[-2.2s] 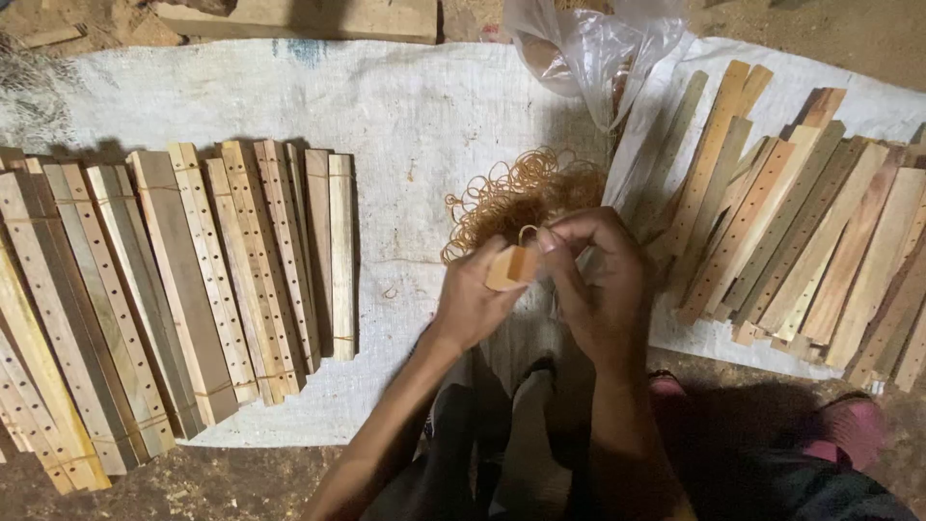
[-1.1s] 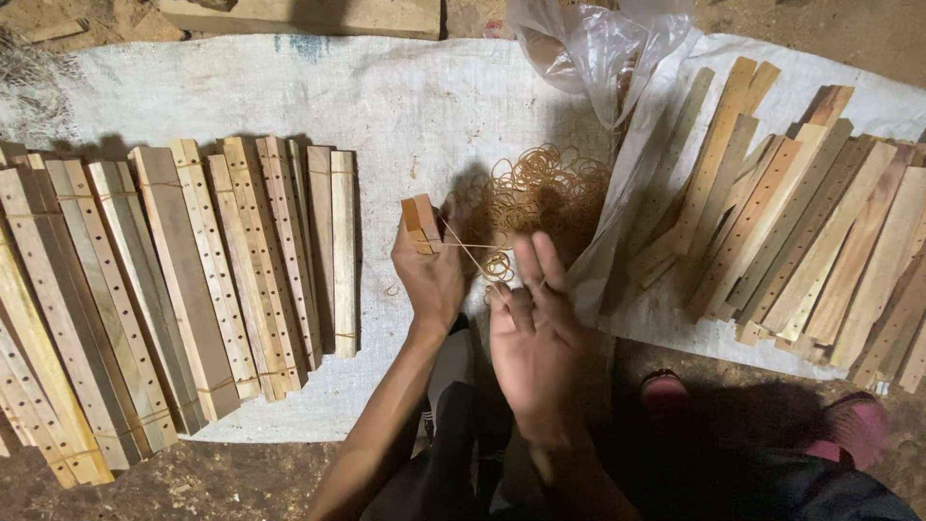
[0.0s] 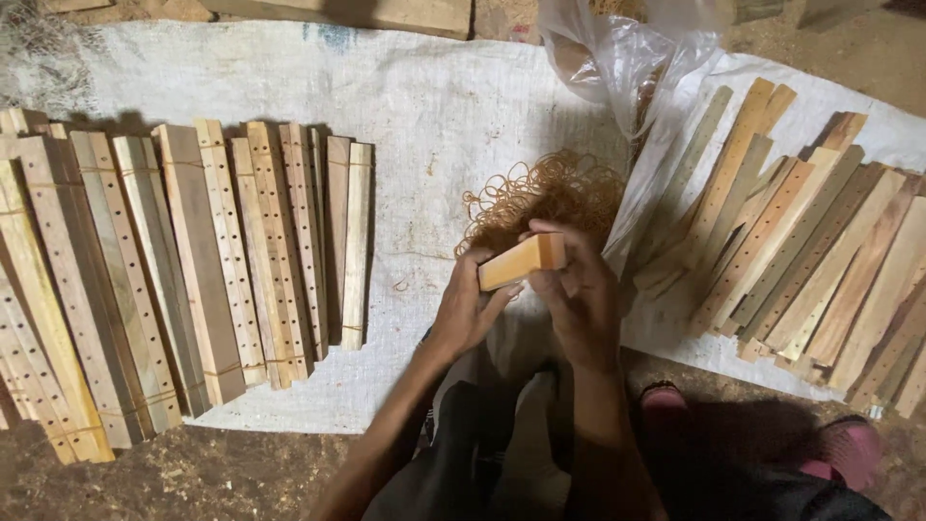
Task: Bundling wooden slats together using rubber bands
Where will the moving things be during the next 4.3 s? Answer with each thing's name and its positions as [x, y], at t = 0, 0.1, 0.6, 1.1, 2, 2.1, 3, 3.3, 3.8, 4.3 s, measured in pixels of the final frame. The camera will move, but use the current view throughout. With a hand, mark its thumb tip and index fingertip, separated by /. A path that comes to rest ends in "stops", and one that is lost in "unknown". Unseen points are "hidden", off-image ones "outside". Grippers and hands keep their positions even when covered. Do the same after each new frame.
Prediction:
pinkish wooden slat bundle: [521, 260] [509, 263] [382, 225] [303, 240] [375, 267] stops
tan wooden slat bundle: [836, 258] [836, 258] [836, 258] [836, 258] [836, 258] [836, 258] [836, 258] outside outside [827, 360]
left hand: [516, 290]/[494, 257] [504, 290]/[489, 268] [417, 293]/[392, 267] [359, 304]/[333, 277] [505, 293]/[514, 261] [551, 309]/[559, 281] [715, 365]/[722, 344] [692, 348]/[695, 330] [688, 301]/[698, 281] [654, 285]/[666, 264]
right hand: [530, 274]/[533, 226] [524, 273]/[531, 235] [387, 259]/[401, 234] [326, 254]/[338, 221] [508, 271]/[508, 249] [570, 288]/[574, 262] [708, 294]/[749, 286] [692, 284]/[722, 283] [742, 293]/[733, 285] [774, 302]/[758, 295]

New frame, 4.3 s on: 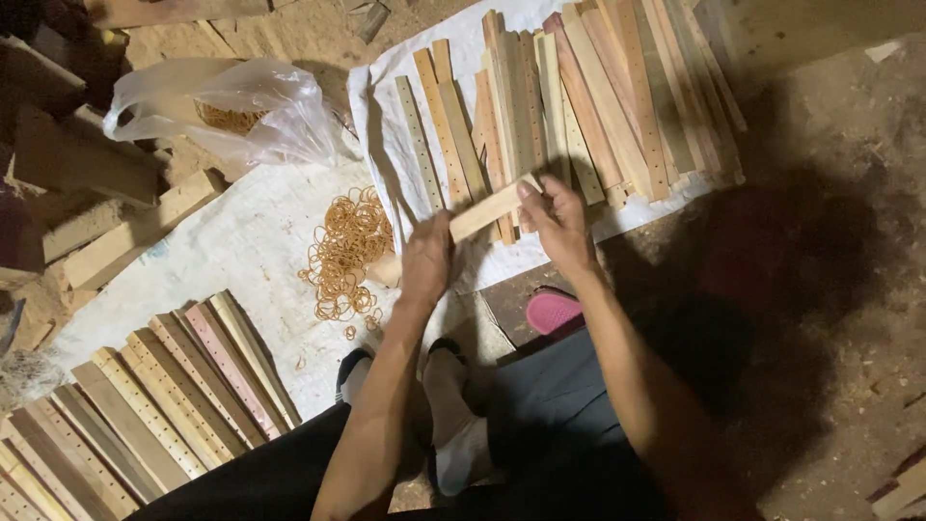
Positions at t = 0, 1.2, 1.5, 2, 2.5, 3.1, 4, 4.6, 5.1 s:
tan wooden slat bundle: [456, 229] [452, 247] [402, 192] [432, 135] [346, 161] [287, 236] [268, 276] [307, 307] [340, 340]
left hand: [469, 237]/[458, 218] [459, 209]/[460, 210] [414, 181]/[406, 175] [456, 145]/[440, 113] [358, 163]/[374, 141] [302, 233]/[314, 222] [290, 273]/[302, 268] [386, 315]/[360, 290] [420, 321]/[416, 319]
right hand: [522, 187]/[518, 190] [510, 218]/[528, 188] [461, 287]/[455, 235] [469, 276]/[481, 219] [448, 304]/[450, 251] [423, 315]/[425, 287] [400, 307]/[415, 285] [401, 286]/[409, 270] [391, 288]/[402, 263]

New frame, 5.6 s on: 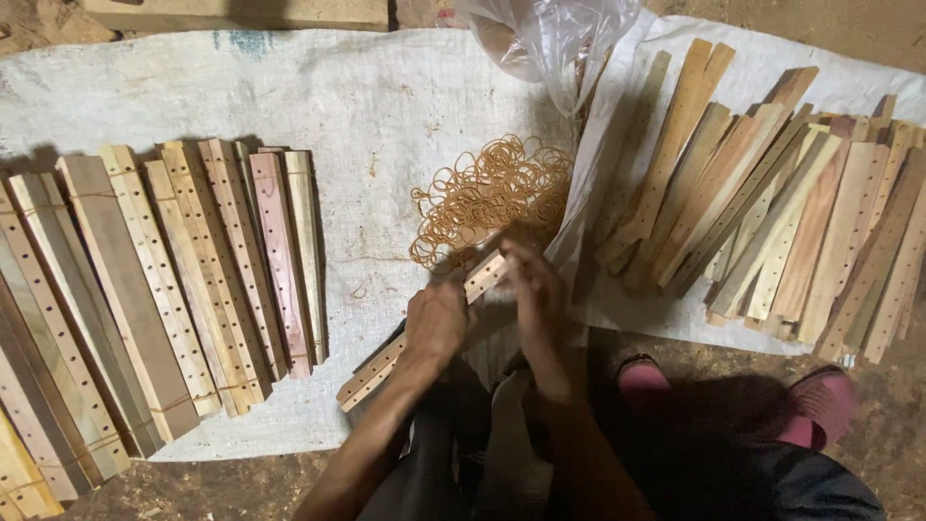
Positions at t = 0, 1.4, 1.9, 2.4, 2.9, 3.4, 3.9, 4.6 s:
tan wooden slat bundle: [427, 326] [468, 275] [444, 248] [437, 302] [431, 310] [412, 240] [435, 269] [422, 324]
orange rubber band: hidden [491, 259] [461, 271] [515, 268] hidden hidden hidden hidden
left hand: [475, 312]/[469, 292] [484, 298]/[480, 293] [465, 266]/[457, 279] [478, 289]/[469, 287] [472, 301]/[469, 284] [372, 210]/[381, 199] [488, 330]/[466, 343] [479, 284]/[456, 243]
right hand: [508, 260]/[507, 244] [491, 276]/[499, 283] [505, 328]/[487, 348] [498, 273]/[516, 213] [488, 296]/[506, 238] [497, 317]/[497, 267] [526, 283]/[537, 250] [531, 257]/[531, 234]

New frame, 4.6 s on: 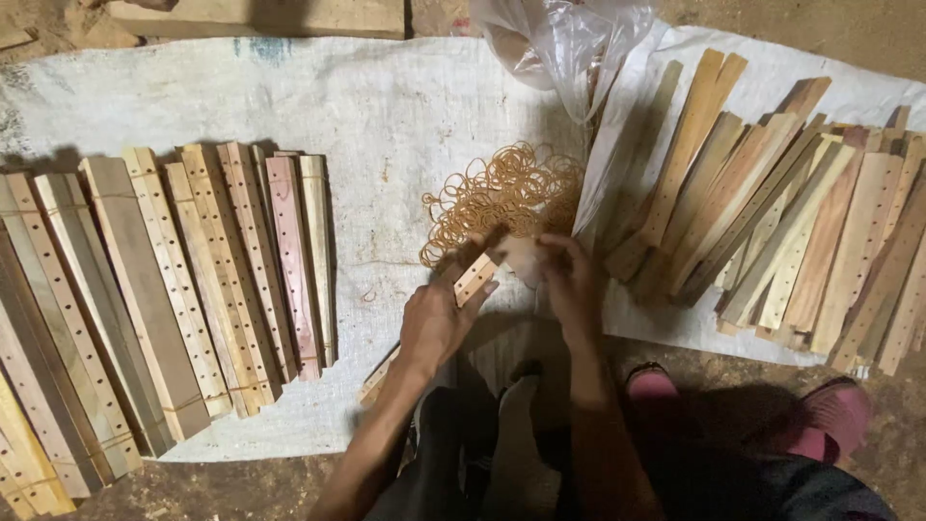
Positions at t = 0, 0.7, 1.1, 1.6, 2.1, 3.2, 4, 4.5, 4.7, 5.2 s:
tan wooden slat bundle: [431, 324] [425, 323] [428, 321] [422, 316] [451, 259] [442, 311] [479, 276] [361, 270] [323, 269] [294, 245]
orange rubber band: hidden [509, 221] [506, 242] [505, 267] [479, 274] hidden hidden hidden hidden hidden
left hand: [489, 287]/[467, 245] [485, 285]/[467, 248] [495, 298]/[476, 296] [482, 304]/[474, 285] [475, 272]/[473, 270] [484, 279]/[474, 338] [468, 336]/[461, 307] [392, 334]/[392, 327] [381, 325]/[349, 295] [361, 311]/[336, 276]
right hand: [541, 262]/[542, 238] [506, 226]/[509, 223] [509, 249]/[515, 242] [511, 286]/[509, 282] [489, 319]/[511, 322] [500, 288]/[510, 247] [532, 245]/[530, 238] [391, 279]/[396, 251] [360, 268]/[374, 249] [314, 239]/[342, 226]

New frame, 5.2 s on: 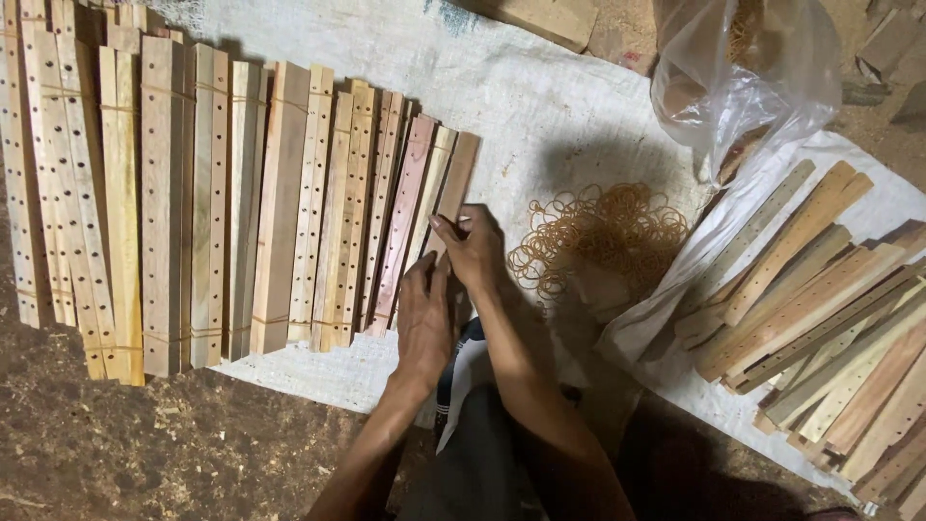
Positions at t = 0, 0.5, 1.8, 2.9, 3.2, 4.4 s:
tan wooden slat bundle: [447, 220] [453, 218] [499, 254] stops
pale olive wooden slat bundle: [829, 329] [829, 329] [829, 329] [889, 293] [789, 352] [747, 377]
left hand: [458, 297]/[449, 257] [471, 299]/[463, 279] [819, 436]/[803, 399] [762, 356]/[744, 353] [799, 349]/[810, 400] [777, 350]/[747, 328]
right hand: [435, 216]/[458, 212] [453, 246]/[456, 217] [763, 364]/[758, 348] [758, 352]/[771, 333] [785, 372]/[834, 358] [760, 355]/[799, 338]

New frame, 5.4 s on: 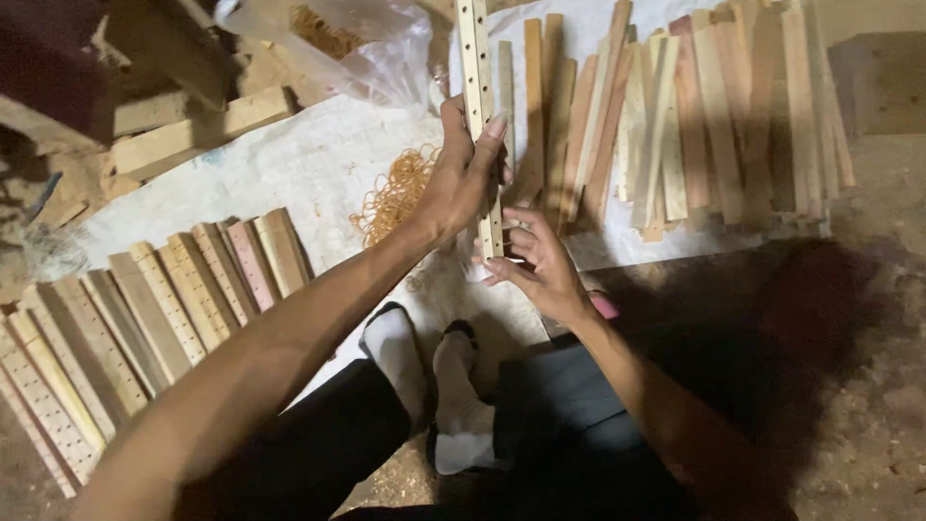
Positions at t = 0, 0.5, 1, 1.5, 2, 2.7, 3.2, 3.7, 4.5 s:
pale olive wooden slat bundle: [479, 123] [373, 153] [340, 268] [305, 287] [302, 259] [284, 296] [266, 243] [277, 242] [292, 254]
orange rubber band: hidden hidden hidden hidden [422, 262] [386, 258] [361, 270] [374, 254] hidden
left hand: [496, 120]/[484, 91] [419, 168]/[428, 171] [386, 294]/[406, 282] [427, 299]/[422, 285] [383, 279]/[379, 268] [395, 282]/[394, 284] [375, 266]/[373, 267] [382, 268]/[374, 263] [411, 300]/[401, 284]
right hand: [491, 268]/[503, 211] [464, 293]/[471, 236] [468, 259]/[471, 244] [410, 269]/[415, 246] [426, 264]/[425, 258] [383, 256]/[393, 258] [365, 290]/[386, 297] [388, 250]/[396, 224] [375, 258]/[384, 235]

